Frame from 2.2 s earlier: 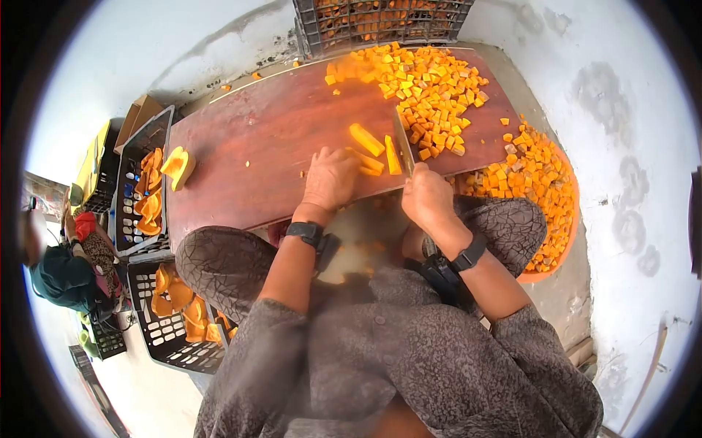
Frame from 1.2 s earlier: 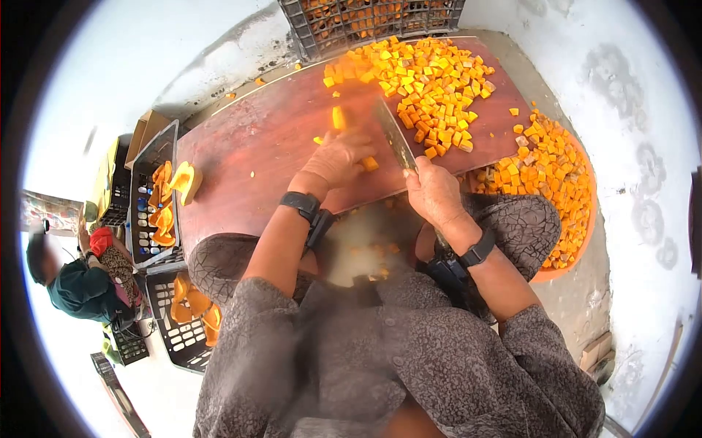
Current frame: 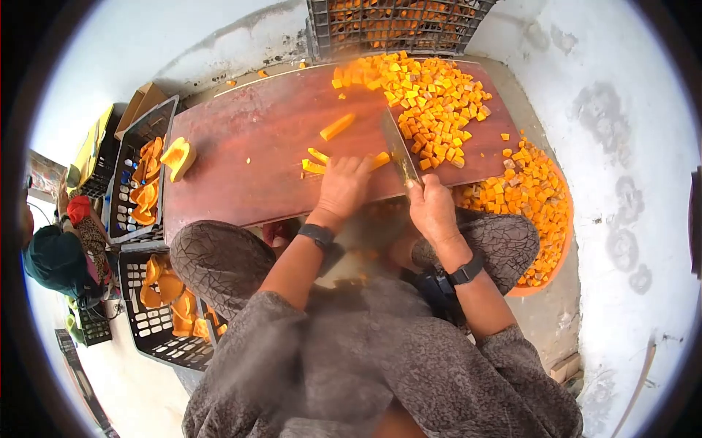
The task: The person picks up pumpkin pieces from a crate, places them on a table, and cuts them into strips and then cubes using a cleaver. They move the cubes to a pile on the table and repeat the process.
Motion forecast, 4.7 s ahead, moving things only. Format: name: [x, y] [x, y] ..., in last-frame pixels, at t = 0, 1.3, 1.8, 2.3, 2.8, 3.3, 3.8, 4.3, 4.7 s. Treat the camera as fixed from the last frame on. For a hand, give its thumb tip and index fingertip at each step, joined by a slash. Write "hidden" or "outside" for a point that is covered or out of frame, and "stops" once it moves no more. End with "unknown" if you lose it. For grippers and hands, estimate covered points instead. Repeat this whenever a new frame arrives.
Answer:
steel cleaver: [399, 147] [375, 142] [376, 142] [370, 125] [373, 144] [381, 130] [364, 136] [368, 143] [357, 131]
straight pumpkin strip: [377, 161] [370, 161] [367, 161] [372, 166] [370, 167] [369, 168] [366, 169] hidden hidden
left hand: [365, 174]/[372, 161] [356, 175]/[365, 163] [358, 178]/[366, 161] [360, 178]/[365, 166] [362, 179]/[366, 170] [360, 177]/[361, 174] stops
right hand: [410, 183]/[420, 183] [398, 177]/[408, 178] [401, 175]/[407, 170] [393, 149]/[399, 151] [396, 176]/[403, 176] [396, 150]/[405, 153] [385, 169]/[390, 164] [388, 175]/[392, 168] [376, 164]/[382, 160]

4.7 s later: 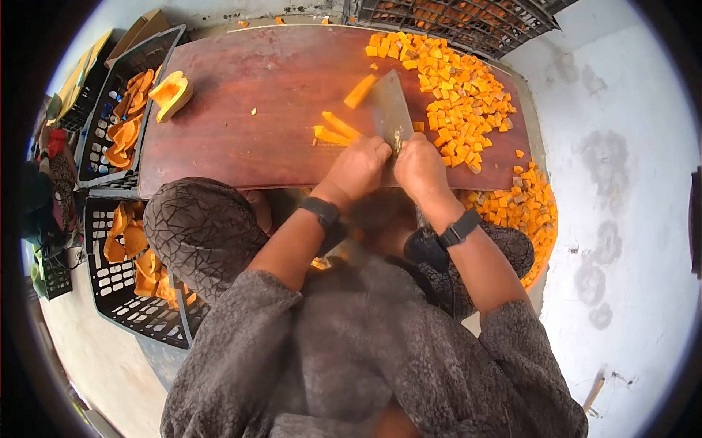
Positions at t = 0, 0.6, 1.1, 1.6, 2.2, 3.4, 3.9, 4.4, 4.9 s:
steel cleaver: [392, 111] [398, 151] [441, 129] [421, 143] [422, 119] [409, 133] [416, 105] [406, 115] [438, 105]
thin pumpkin strip: [331, 136] hidden hidden [392, 154] [398, 157] hidden [399, 146] hidden hidden
left hand: [382, 164]/[383, 156] [345, 146]/[351, 135] [352, 143]/[356, 137] [381, 165]/[389, 155] [383, 163]/[394, 157] [386, 156]/[392, 153] [385, 157]/[391, 153] [400, 159]/[398, 156] [392, 152]/[394, 148]
right hand: [404, 151]/[410, 148] [419, 176]/[425, 182] [454, 154]/[459, 156] [437, 177]/[445, 179] [428, 144]/[435, 144] [423, 169]/[430, 173] [420, 143]/[425, 141] [414, 156]/[420, 156] [444, 136]/[451, 137]

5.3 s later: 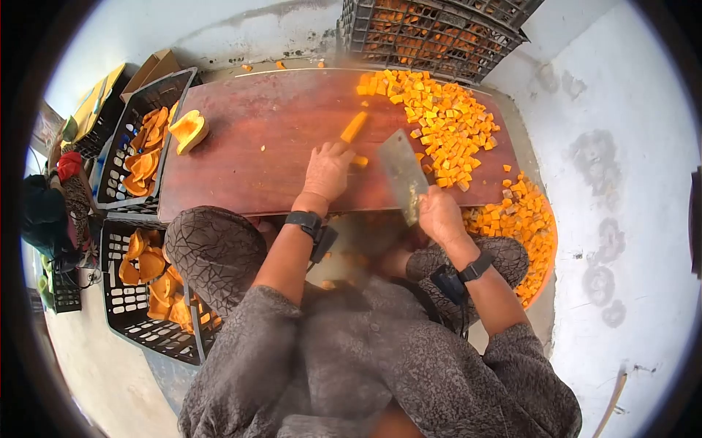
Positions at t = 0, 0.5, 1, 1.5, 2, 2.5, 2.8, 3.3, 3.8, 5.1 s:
steel cleaver: [401, 173] [410, 163] [414, 165] [405, 165] [396, 150] [401, 162] [406, 143] [395, 152] [400, 154] [425, 140]
thick pumpkin strip: [354, 127] [354, 127] [354, 127] [354, 127] [354, 127] [354, 127] [354, 127] [354, 127] [354, 127] [369, 156]
curved pumpkin strip: [355, 160] [382, 176] [385, 175] [389, 182] [389, 180] [390, 179] [390, 179] [390, 178] [389, 177] hidden
left hand: [347, 165]/[354, 155] [373, 182]/[368, 170] [373, 180]/[377, 172] [376, 189]/[378, 185] [376, 190]/[379, 186] [380, 186]/[387, 181] [378, 188]/[383, 181] [381, 187]/[386, 181] [380, 182]/[385, 177] [354, 164]/[360, 153]
right hand: [420, 198]/[428, 198] [423, 188]/[430, 192] [424, 191]/[431, 191] [421, 194]/[430, 197] [412, 183]/[416, 181] [419, 196]/[423, 195] [417, 173]/[421, 172] [409, 189]/[414, 185] [415, 186]/[423, 188] [438, 171]/[444, 171]

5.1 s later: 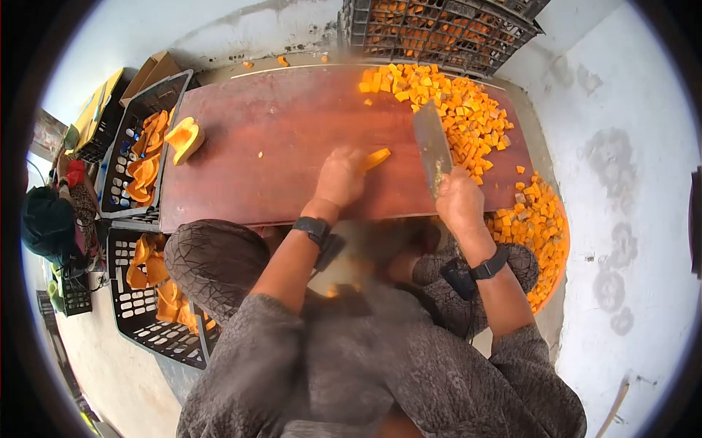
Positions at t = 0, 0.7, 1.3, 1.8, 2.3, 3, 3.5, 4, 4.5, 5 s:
steel cleaver: [432, 145] [396, 167] [392, 161] [379, 153] [385, 138] [385, 169] [390, 152] [369, 149] [384, 174] [434, 135]
thick pumpkin strip: [373, 161] [379, 183] [378, 185] [379, 184] [379, 186] [378, 187] [377, 186] hidden hidden hidden
left hand: [356, 170]/[362, 158] [371, 190]/[373, 183] [372, 190]/[373, 184] [372, 190]/[370, 187] [369, 192]/[369, 188] [370, 193]/[374, 184] [369, 194]/[372, 186] [371, 193]/[374, 189] [343, 170]/[344, 166] [293, 139]/[297, 139]
right hand: [446, 179]/[453, 179] [420, 208]/[426, 206] [415, 194]/[423, 195] [401, 196]/[404, 192] [400, 177]/[405, 172] [408, 208]/[412, 203] [407, 189]/[416, 190] [389, 187]/[393, 184] [410, 205]/[418, 205] [451, 152]/[457, 154]

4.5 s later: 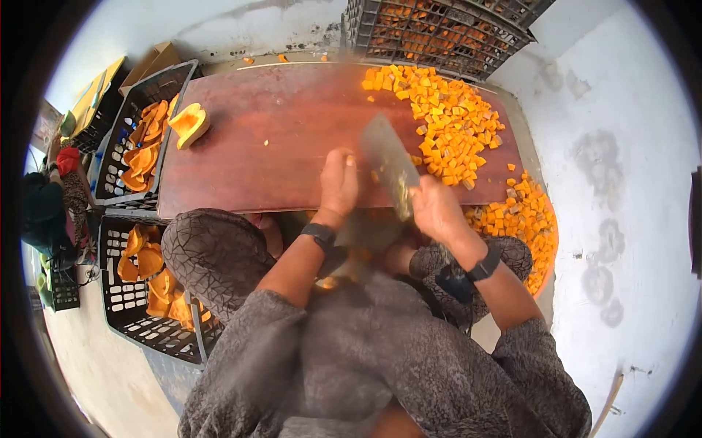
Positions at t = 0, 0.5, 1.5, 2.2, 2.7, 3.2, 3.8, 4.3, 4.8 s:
steel cleaver: [389, 162] [433, 131] [390, 127] [386, 137] [395, 138] [399, 149] [404, 146] [418, 146] [411, 146]
large hollow pumpkin chunk: [190, 125] [190, 125] [190, 125] [197, 115] [270, 87] [347, 163] [343, 158] [339, 160] [348, 160]
left hand: [350, 158]/[350, 154] [305, 125]/[309, 126] [178, 125]/[173, 107] [187, 111]/[187, 98] [267, 75]/[282, 56] [340, 147]/[350, 135] [335, 150]/[323, 131] [335, 164]/[313, 164] [333, 162]/[320, 161]
right hand: [414, 191]/[421, 191] [449, 147]/[454, 149] [405, 161]/[415, 169] [403, 166]/[416, 171] [402, 172]/[412, 185] [406, 179]/[416, 189] [412, 177]/[421, 190] [420, 182]/[428, 189] [419, 183]/[426, 190]

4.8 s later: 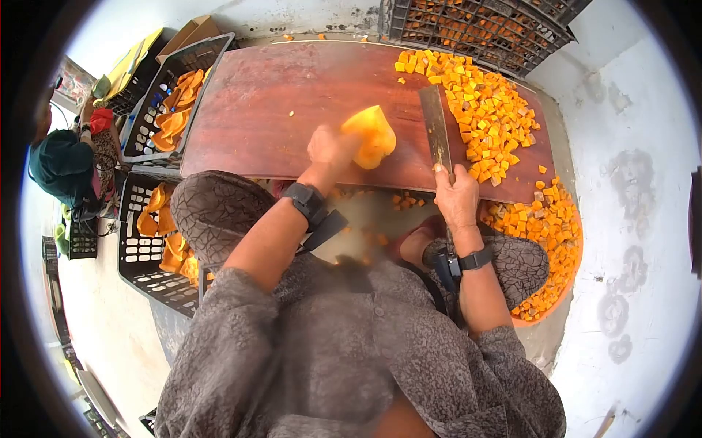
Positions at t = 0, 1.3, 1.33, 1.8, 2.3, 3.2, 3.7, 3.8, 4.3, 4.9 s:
steel cleaver: [435, 129] [393, 118] [393, 119] [389, 122] [395, 118] [405, 130] [393, 117] [391, 122] [401, 128] [415, 135]
large hollow pumpkin chunk: [369, 137] [378, 135] [378, 135] [381, 134] [387, 132] [396, 141] [389, 139] [386, 142] [359, 135] [354, 146]
left hand: [353, 137]/[341, 136] [379, 143]/[367, 132] [378, 143]/[367, 131] [376, 145]/[369, 137] [384, 144]/[374, 132] [385, 155]/[385, 139] [386, 148]/[383, 136] [385, 150]/[380, 131] [347, 130]/[339, 113] [342, 144]/[338, 130]
right hand: [440, 168]/[447, 178] [413, 163]/[421, 166] [413, 164]/[421, 167] [404, 173]/[413, 175] [408, 164]/[419, 168] [413, 176]/[421, 177] [397, 170]/[401, 168] [397, 165]/[401, 162] [412, 155]/[420, 158] [424, 171]/[431, 174]

